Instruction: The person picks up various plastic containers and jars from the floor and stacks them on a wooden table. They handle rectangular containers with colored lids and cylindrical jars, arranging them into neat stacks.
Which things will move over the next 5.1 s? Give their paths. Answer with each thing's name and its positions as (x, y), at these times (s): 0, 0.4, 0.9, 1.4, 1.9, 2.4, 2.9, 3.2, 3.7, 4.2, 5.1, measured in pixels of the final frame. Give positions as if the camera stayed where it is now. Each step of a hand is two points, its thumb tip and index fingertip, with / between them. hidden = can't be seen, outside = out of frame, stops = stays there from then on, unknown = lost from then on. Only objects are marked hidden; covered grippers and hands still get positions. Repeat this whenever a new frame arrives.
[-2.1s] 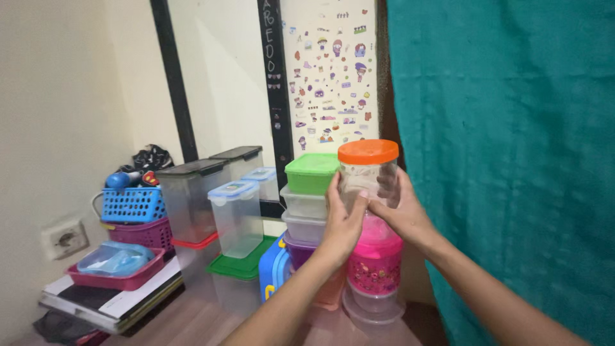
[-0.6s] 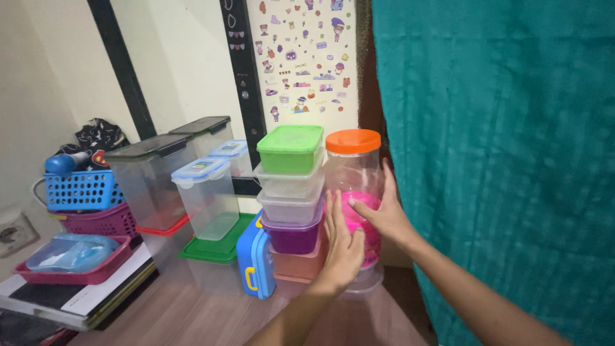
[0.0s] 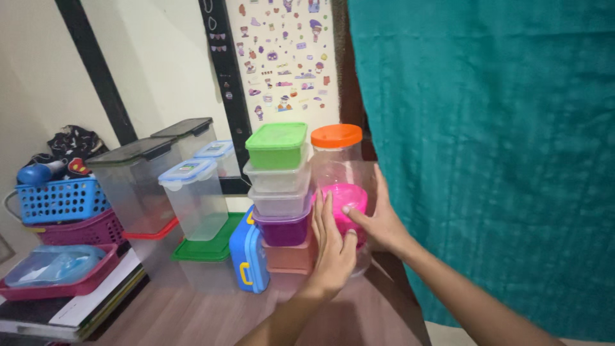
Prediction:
round pink container with handle: hidden hidden outside outside outside outside outside outside outside (399, 341) (436, 313)
left hand: (351, 232)/(326, 194) (422, 277)/(407, 230) outside outside outside outside outside outside outside outside (423, 293)/(423, 267)
right hand: (345, 210)/(379, 167) (408, 261)/(413, 221) outside outside outside outside outside outside outside (420, 315)/(410, 294) (457, 281)/(458, 269)

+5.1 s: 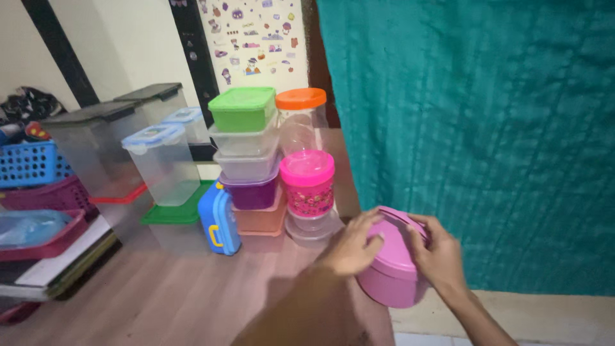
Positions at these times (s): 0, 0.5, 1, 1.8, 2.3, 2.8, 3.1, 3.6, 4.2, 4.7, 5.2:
round pink container with handle: (393, 259) (378, 236) (361, 215) (363, 211) (366, 214) (368, 222) stops
left hand: (378, 239)/(380, 216) (357, 202)/(346, 194) (369, 221)/(357, 194) (358, 227)/(357, 193) (363, 232)/(354, 196) (302, 270)/(298, 232) (248, 279)/(242, 243) (193, 280)/(175, 251) (150, 255)/(114, 237) (151, 244)/(100, 228) (148, 245)/(102, 231)
right hand: (410, 226)/(412, 216) (392, 202)/(392, 194) (373, 186)/(372, 180) (361, 194)/(369, 178) (388, 203)/(391, 189) (392, 211)/(406, 195) (369, 232)/(390, 205) (242, 280)/(252, 251) (154, 275)/(135, 250) (160, 256)/(143, 232) (158, 248)/(147, 232)

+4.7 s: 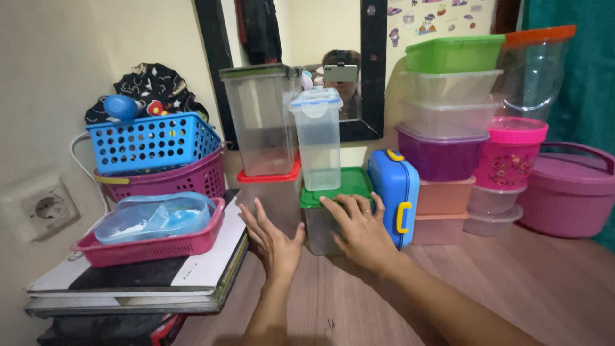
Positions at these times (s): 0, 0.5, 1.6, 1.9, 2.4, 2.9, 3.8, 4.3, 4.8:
left hand: (304, 225)/(254, 200) (304, 226)/(262, 201) (379, 250)/(367, 200) (374, 250)/(368, 201) (417, 261)/(423, 211) (442, 264)/(435, 215) (453, 67)/(426, 42) (467, 97)/(429, 66) (468, 98)/(431, 67)
right hand: (335, 235)/(324, 199) (331, 225)/(323, 201) (388, 234)/(393, 190) (387, 230)/(395, 187) (452, 236)/(467, 190) (451, 241)/(454, 194) (566, 43)/(556, 27) (573, 75)/(596, 49) (523, 97)/(575, 56)

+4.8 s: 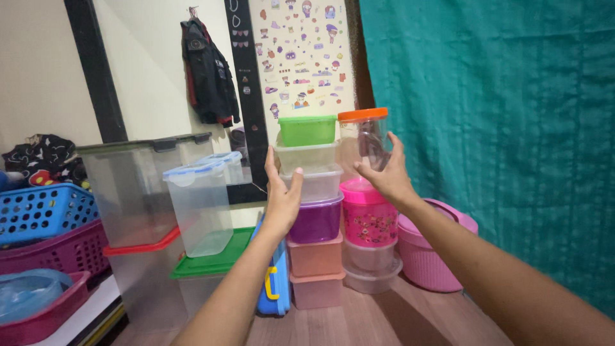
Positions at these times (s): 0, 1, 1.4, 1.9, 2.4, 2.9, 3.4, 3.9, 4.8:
left hand: (299, 170)/(269, 145) (301, 172)/(270, 151) (278, 194)/(252, 162) (203, 279)/(175, 255) (209, 295)/(187, 264) (254, 279)/(239, 244) (305, 193)/(289, 159) (293, 188)/(274, 158) (291, 148)/(275, 113)
right hand: (355, 166)/(393, 133) (356, 172)/(399, 135) (362, 169)/(406, 126) (198, 216)/(199, 169) (184, 191)/(203, 161) (279, 126)/(277, 94) (376, 138)/(400, 105) (314, 163)/(308, 139) (310, 131)/(312, 94)

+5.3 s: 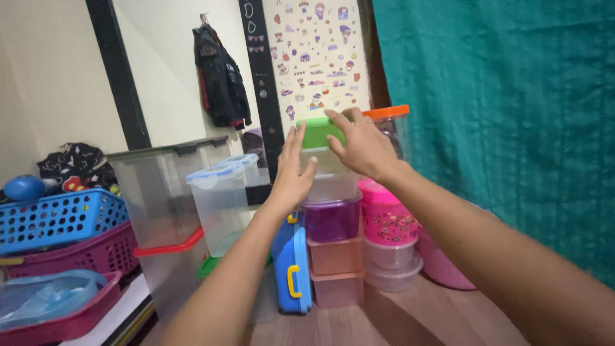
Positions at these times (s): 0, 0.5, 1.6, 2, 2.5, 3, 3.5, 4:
blue lunch box with yellow handle: (292, 263) (292, 263) (291, 240) (284, 224) (277, 223) (268, 201) (266, 203) (263, 206)
left hand: (314, 160)/(301, 123) (310, 242)/(277, 204) (296, 217)/(279, 197) (280, 197)/(262, 178) (268, 192)/(251, 179) (254, 173)/(236, 160) (270, 180)/(253, 160) (268, 183)/(252, 161)
right hand: (329, 139)/(328, 110) (350, 187)/(356, 150) (339, 260)/(356, 220) (338, 261)/(353, 221) (339, 262)/(353, 221) (339, 264)/(353, 222) (341, 268)/(364, 229) (347, 259)/(359, 231)

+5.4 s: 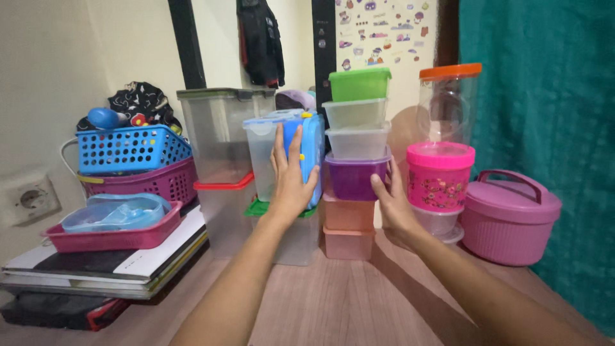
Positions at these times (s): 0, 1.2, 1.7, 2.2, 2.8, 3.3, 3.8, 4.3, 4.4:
clear jar with orange lid: (447, 107) (447, 107) (447, 107) (447, 107) (447, 107) (447, 107) (447, 107) (424, 107) (424, 107)
pink floral jar stacked with clear round tubs: (437, 193) (437, 193) (437, 193) (437, 193) (437, 193) (437, 193) (433, 196) (419, 196) (418, 196)
left hand: (316, 169)/(297, 126) (347, 232)/(319, 207) (347, 238)/(320, 218) (398, 223)/(393, 200) (399, 196)/(381, 172) stops
right hand: (374, 176)/(387, 154) (372, 172)/(392, 144) (369, 174)/(386, 142) (371, 173)/(389, 140) (402, 192)/(399, 160) (462, 243)/(473, 214) (451, 239)/(457, 206) (442, 239)/(444, 209) (439, 238)/(441, 205)

